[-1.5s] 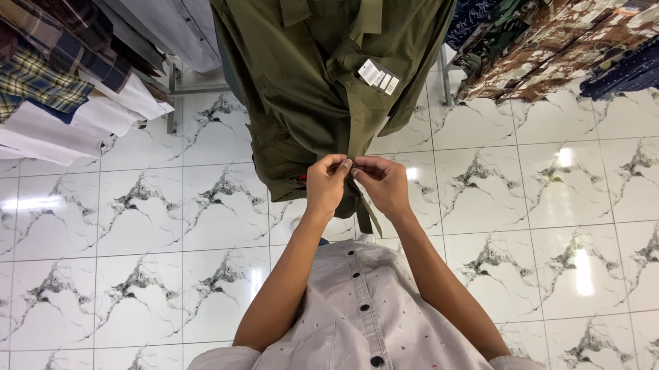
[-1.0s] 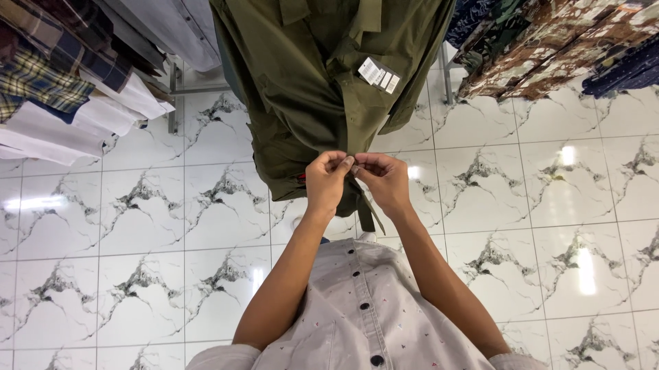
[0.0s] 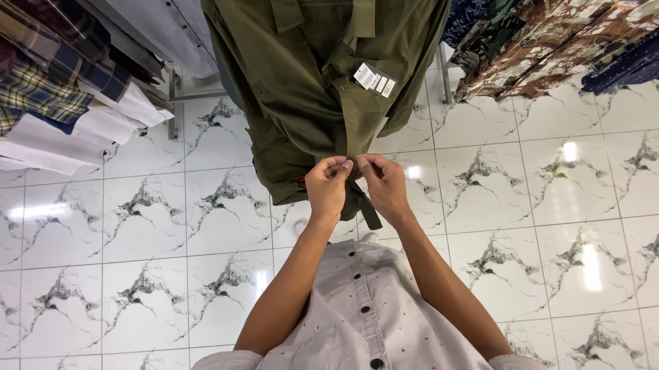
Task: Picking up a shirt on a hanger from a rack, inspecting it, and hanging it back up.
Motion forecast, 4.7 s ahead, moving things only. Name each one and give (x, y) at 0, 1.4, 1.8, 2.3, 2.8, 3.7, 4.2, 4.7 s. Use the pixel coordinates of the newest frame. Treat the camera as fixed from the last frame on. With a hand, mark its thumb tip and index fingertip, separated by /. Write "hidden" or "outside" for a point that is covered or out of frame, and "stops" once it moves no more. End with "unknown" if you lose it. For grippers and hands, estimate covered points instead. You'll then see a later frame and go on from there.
left hand: (352, 161)/(348, 159) (348, 161)/(345, 158) (343, 166)/(346, 166) (351, 166)/(352, 169) (348, 164)/(348, 168) (342, 165)/(345, 160) (333, 142)/(334, 140) (346, 148)/(346, 145)
right hand: (359, 159)/(353, 158) (353, 167)/(352, 162) (359, 168)/(355, 167) (356, 174)/(355, 172) (360, 168)/(355, 170) (342, 190)/(355, 163) (374, 192)/(373, 197) (359, 211)/(352, 209)

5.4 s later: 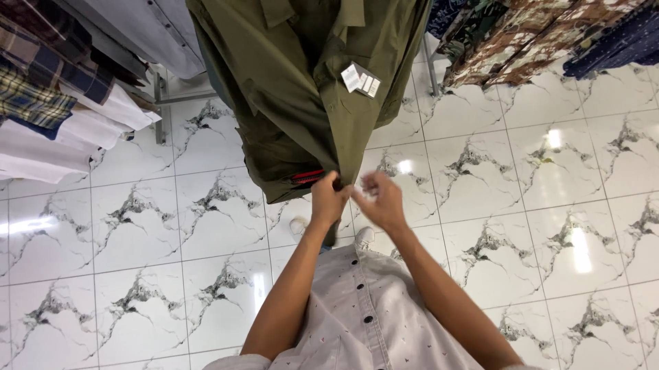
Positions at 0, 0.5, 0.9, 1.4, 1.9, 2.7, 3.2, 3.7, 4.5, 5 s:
left hand: (352, 188)/(343, 186) (333, 166)/(326, 156) (332, 163)/(332, 162) (335, 164)/(340, 157) (334, 163)/(337, 161) (343, 165)/(344, 160) (346, 159)/(345, 159) stops
right hand: (349, 191)/(361, 183) (349, 171)/(350, 172) (354, 167)/(357, 154) (347, 168)/(345, 158) (356, 169)/(354, 154) (351, 167)/(354, 155) (347, 169)/(349, 160) (345, 168)/(345, 156) (349, 159)/(345, 156) (355, 158)/(348, 159)

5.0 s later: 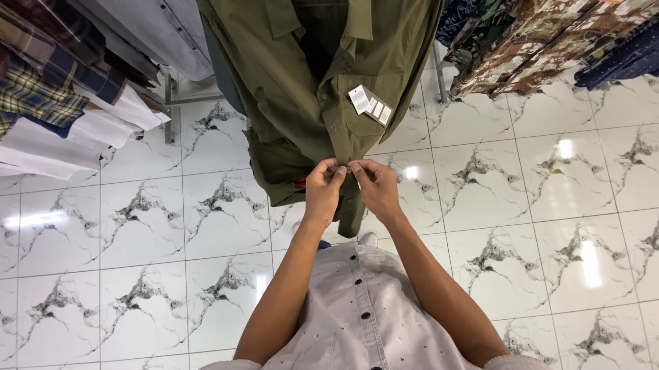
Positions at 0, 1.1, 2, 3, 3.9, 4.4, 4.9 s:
left hand: (344, 166)/(347, 163) (350, 175)/(346, 170) (350, 156)/(330, 142) (349, 159)/(349, 152) (344, 156)/(347, 152) (339, 152)/(345, 148) (346, 149)/(349, 150)
right hand: (356, 166)/(349, 166) (360, 164)/(351, 162) (357, 156)/(353, 149) (360, 154)/(357, 153) (357, 156)/(356, 155) (355, 159)/(353, 153) (350, 158)/(349, 151)

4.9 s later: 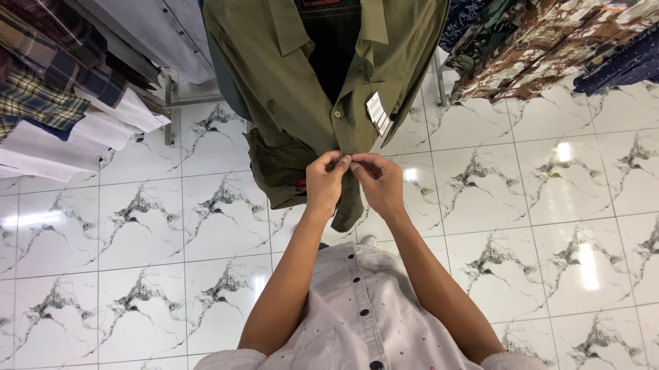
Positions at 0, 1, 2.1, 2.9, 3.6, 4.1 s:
left hand: (350, 157)/(353, 158) (345, 150)/(348, 152) (346, 150)/(348, 151) (344, 156)/(346, 149) (338, 178)/(327, 169) (338, 177)/(334, 188)
right hand: (354, 166)/(353, 159) (352, 154)/(351, 152) (356, 152)/(350, 145) (350, 159)/(340, 144) (334, 136)/(328, 133) (337, 136)/(342, 104)

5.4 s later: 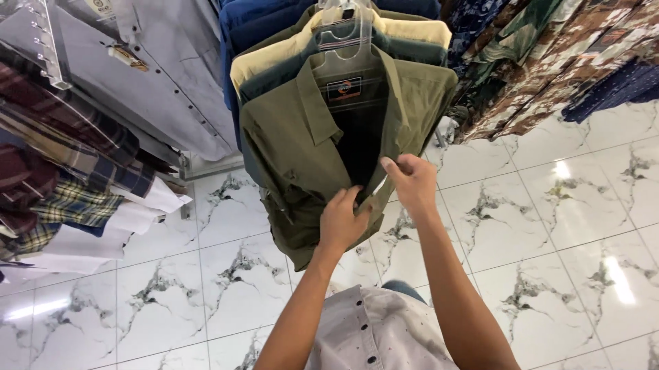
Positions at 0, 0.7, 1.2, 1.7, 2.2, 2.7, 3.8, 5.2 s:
olive green button-up shirt with white tags: (345, 154) (359, 143) (369, 139) (362, 136) (358, 129) stops
left hand: (370, 205)/(361, 188) (335, 131)/(334, 138) (351, 148)/(343, 153) (363, 141)/(366, 140) (363, 139)/(370, 132) (361, 145)/(367, 142) (359, 148)/(362, 154) (354, 141)/(365, 136)
right hand: (388, 164)/(393, 169) (389, 161)/(390, 160) (383, 149)/(380, 149) (372, 149)/(373, 154) (375, 149)/(372, 149) (369, 158)/(370, 157) (372, 153)/(371, 156) (385, 132)/(384, 146)

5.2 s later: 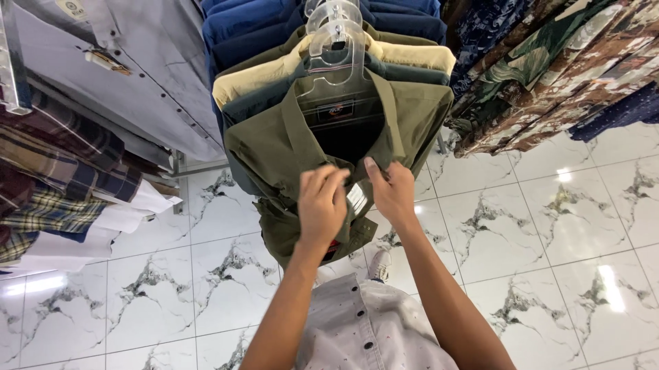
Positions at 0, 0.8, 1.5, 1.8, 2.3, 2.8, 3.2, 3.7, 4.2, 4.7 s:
olive green button-up shirt with white tags: (340, 159) (344, 162) (342, 171) (342, 172) (345, 174) (346, 172) (343, 173) stops
left hand: (336, 178)/(348, 174) (335, 147)/(342, 155) (347, 142)/(353, 140) (345, 146)/(351, 139) (346, 149)/(354, 141) (348, 144)/(356, 139) (346, 137)/(353, 139) (343, 133)/(348, 135) (345, 139)/(350, 145) (350, 141)/(353, 133)
right hand: (373, 163)/(371, 176) (374, 153)/(378, 159) (353, 156)/(357, 151) (355, 157)/(355, 150) (350, 151)/(354, 140) (348, 153)/(359, 137) (362, 151)/(377, 123) (354, 145)/(360, 138) (354, 150)/(366, 118) (357, 150)/(348, 143)

